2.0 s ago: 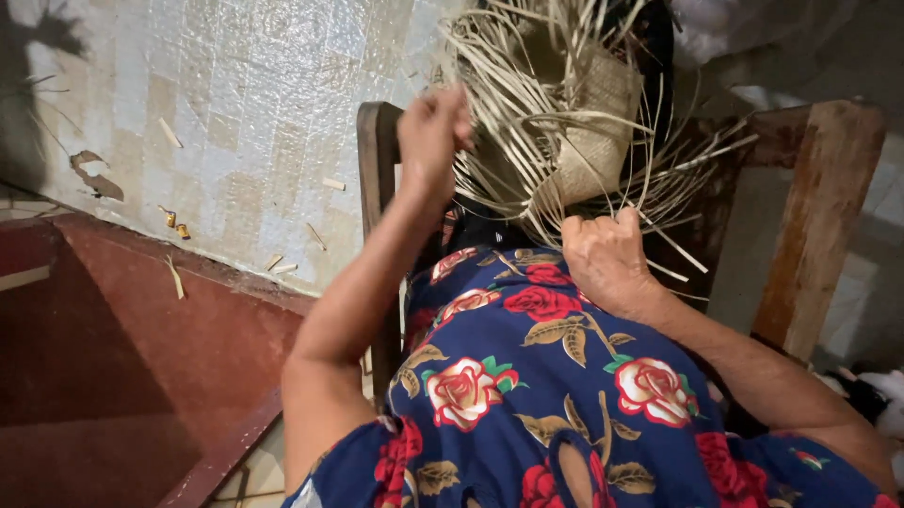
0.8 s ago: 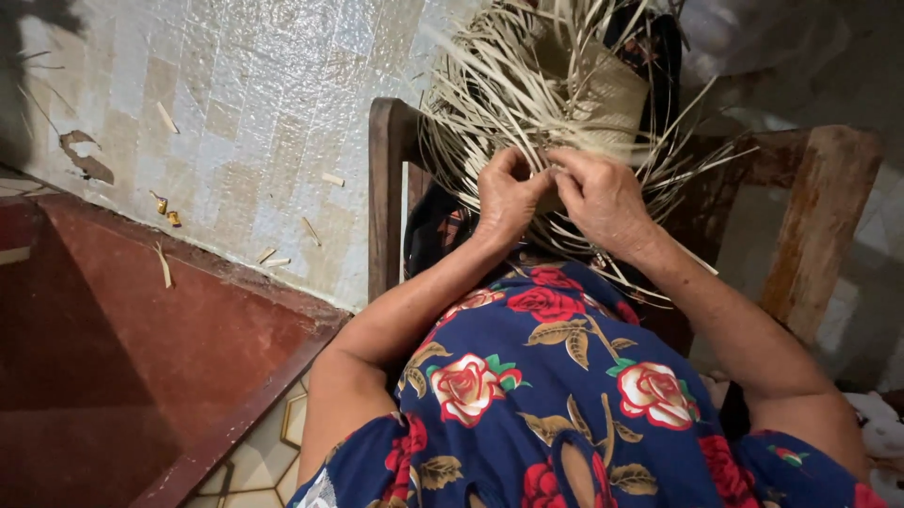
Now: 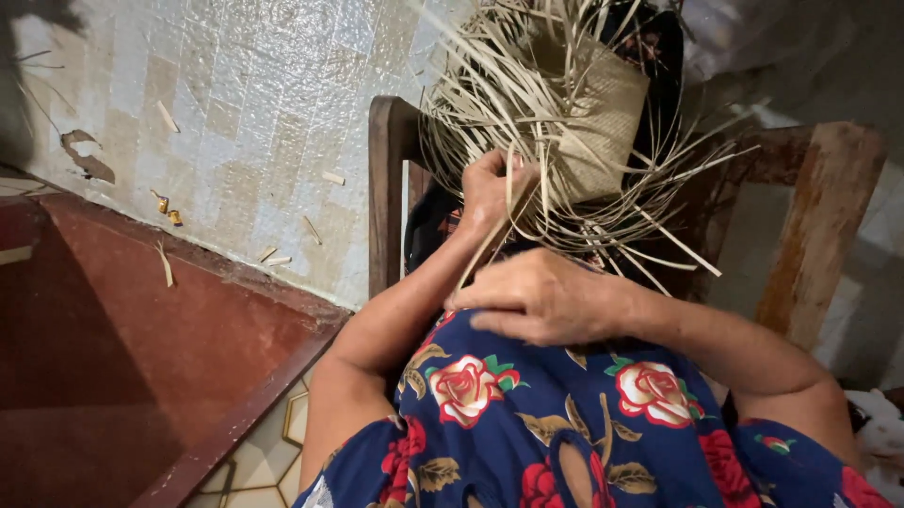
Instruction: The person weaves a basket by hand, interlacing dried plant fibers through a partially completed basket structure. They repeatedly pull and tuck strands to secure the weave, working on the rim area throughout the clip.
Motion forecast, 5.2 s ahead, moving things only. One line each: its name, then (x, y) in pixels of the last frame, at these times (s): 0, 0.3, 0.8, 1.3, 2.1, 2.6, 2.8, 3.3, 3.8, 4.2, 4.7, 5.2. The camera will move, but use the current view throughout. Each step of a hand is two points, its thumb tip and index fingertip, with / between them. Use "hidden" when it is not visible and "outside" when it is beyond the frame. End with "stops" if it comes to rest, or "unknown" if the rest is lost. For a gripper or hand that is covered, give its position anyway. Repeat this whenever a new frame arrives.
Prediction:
partially woven straw basket: (579, 113) (581, 104) (586, 108) (574, 111) (566, 96) (567, 91) (569, 104) (573, 110) stops
left hand: (548, 169)/(530, 177) (526, 165)/(503, 181) (553, 152)/(517, 157) (522, 191)/(512, 193) (521, 189)/(514, 189) (531, 182)/(529, 176) (520, 174)/(523, 169) (533, 184)/(528, 180) (536, 197)/(531, 192) (527, 187)/(527, 189) (535, 175)/(534, 182) (542, 182)/(540, 182)
right hand: (466, 313)/(447, 306) (561, 184)/(576, 176) (554, 202)/(555, 201) (539, 213)/(543, 212) (517, 174)/(518, 172) (519, 161)/(518, 159) (519, 194)/(518, 196) (549, 199)/(550, 199) (546, 183)/(539, 171) (532, 185)/(531, 171) (528, 214)/(538, 218) (549, 201)/(560, 201)

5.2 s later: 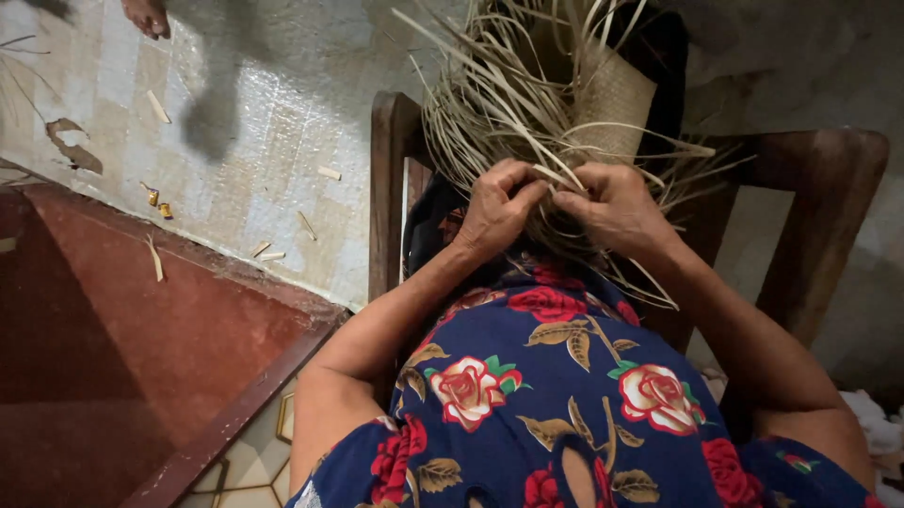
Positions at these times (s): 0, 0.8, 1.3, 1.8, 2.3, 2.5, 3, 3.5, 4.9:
partially woven straw basket: (585, 107) (586, 109) (587, 111) (587, 107) (592, 112) (593, 109) (591, 102) (588, 102) (581, 131)
left hand: (547, 183)/(545, 182) (542, 182)/(537, 180) (552, 183)/(544, 186) (548, 188)/(541, 191) (554, 181)/(550, 185) (552, 185)/(551, 186) (568, 196)/(558, 198) (556, 188)/(551, 188) (466, 54)/(473, 73)
right hand: (554, 202)/(565, 202) (548, 211)/(562, 203) (559, 192)/(555, 200) (540, 182)/(541, 178) (578, 199)/(591, 221) (565, 206)/(584, 220) (565, 185)/(561, 164) (552, 163)/(561, 168) (597, 238)/(590, 248)

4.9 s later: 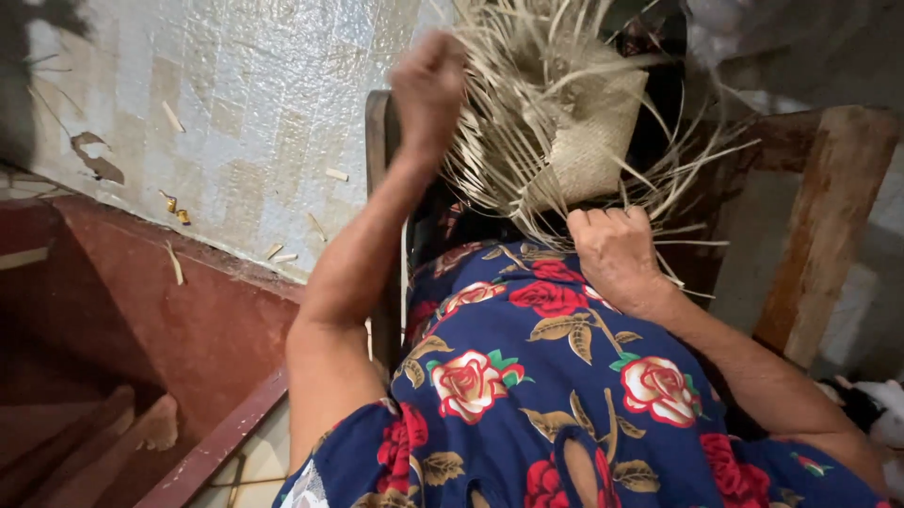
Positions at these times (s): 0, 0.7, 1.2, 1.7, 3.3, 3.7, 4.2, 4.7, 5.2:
partially woven straw basket: (572, 120) (573, 108) outside (571, 98) (559, 101) (558, 106) (564, 97) (573, 85) (575, 96)
left hand: (452, 49)/(459, 67) (548, 174)/(521, 182) outside (531, 157)/(518, 165) unknown
right hand: (594, 229)/(587, 238) (628, 115)/(632, 120) outside (629, 74)/(642, 59) (623, 90)/(631, 87) (627, 93)/(635, 90) (617, 104)/(622, 99) (538, 167)/(534, 156) (439, 288)/(440, 289)

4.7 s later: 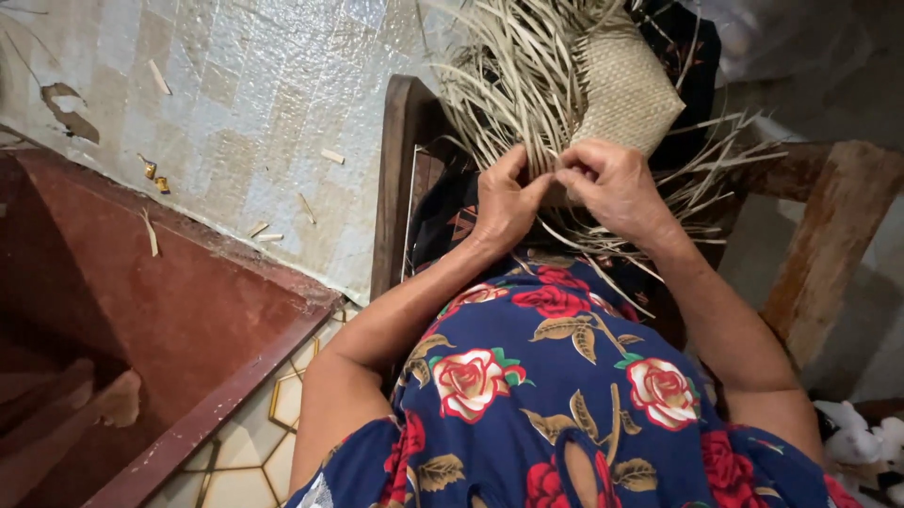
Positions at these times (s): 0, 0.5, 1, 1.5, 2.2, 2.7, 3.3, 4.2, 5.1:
left hand: (554, 172)/(545, 164) (571, 169)/(557, 178) (579, 227)/(571, 212) (531, 195)/(527, 187) (518, 192)/(528, 191) (530, 191)/(541, 186) (544, 186)/(545, 180) (550, 189)/(543, 189) (559, 194)/(548, 194)
right hand: (557, 175)/(554, 164) (455, 291)/(456, 292) (553, 206)/(565, 205) (554, 199)/(559, 205) (527, 176)/(528, 166) (537, 178)/(537, 170) (561, 213)/(555, 212) (560, 169)/(541, 147) (569, 199)/(566, 195)

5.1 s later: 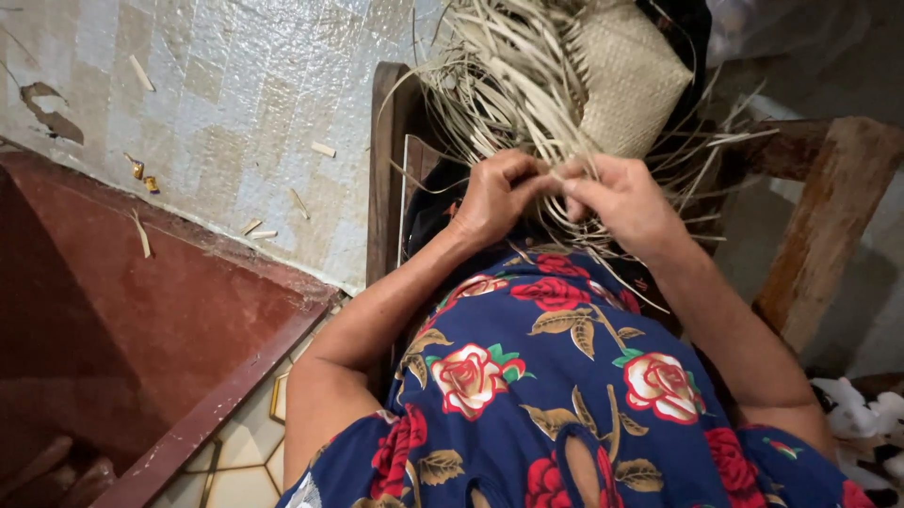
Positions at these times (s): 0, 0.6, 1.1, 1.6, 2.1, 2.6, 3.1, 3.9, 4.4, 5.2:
partially woven straw basket: (605, 85) (604, 84) (605, 87) (605, 81) (607, 86) (607, 83) (602, 81) (623, 84) (610, 91) (609, 84)
left hand: (553, 181)/(542, 181) (548, 172)/(539, 180) (557, 175)/(547, 176) (553, 177)/(545, 182) (565, 175)/(560, 177) (573, 183)/(564, 178) (560, 174)/(557, 169) (585, 159)/(559, 171) outside/(498, 1) (572, 145)/(543, 162)
right hand: (563, 185)/(560, 181) (545, 203)/(554, 195) (566, 198)/(574, 208) (561, 166)/(557, 151) (578, 189)/(596, 181) (580, 176)/(581, 179) (562, 162)/(585, 157) (578, 218)/(580, 195) (607, 223)/(600, 230) (671, 210)/(687, 201)

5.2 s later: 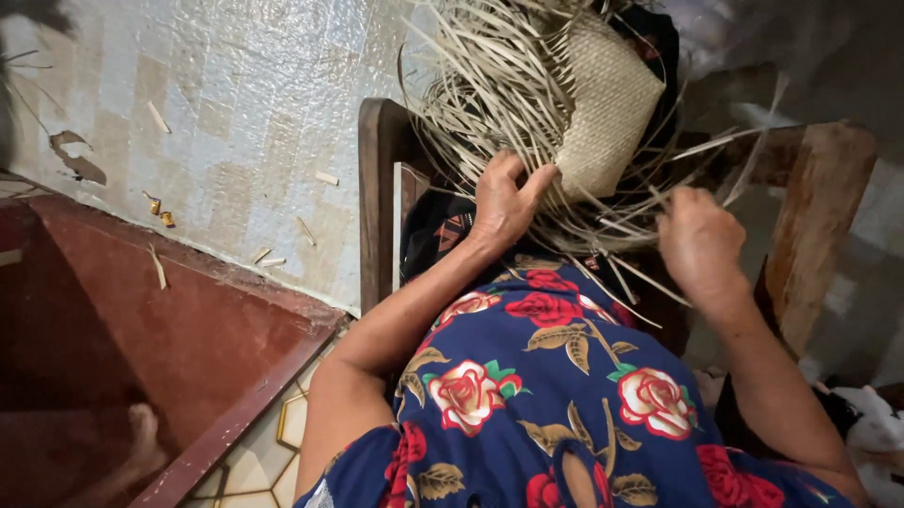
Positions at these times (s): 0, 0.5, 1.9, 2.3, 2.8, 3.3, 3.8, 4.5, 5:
partially woven straw basket: (583, 106) (579, 98) (581, 96) (580, 101) (565, 108) (566, 98) (569, 103) stops
left hand: (550, 165)/(524, 182) (561, 173)/(546, 171) (561, 152)/(549, 150) (545, 179)/(534, 174) (509, 196)/(507, 192) (499, 188)/(507, 186) (515, 185)/(518, 183) (530, 197)/(524, 191) (520, 192)/(517, 197)
right hand: (656, 221)/(672, 212) (565, 179)/(558, 161) (543, 186)/(552, 185) (538, 192)/(550, 186) (527, 194)/(531, 190) (500, 176)/(502, 167) (512, 213)/(510, 204) (539, 200)/(530, 195) (524, 199)/(529, 187)

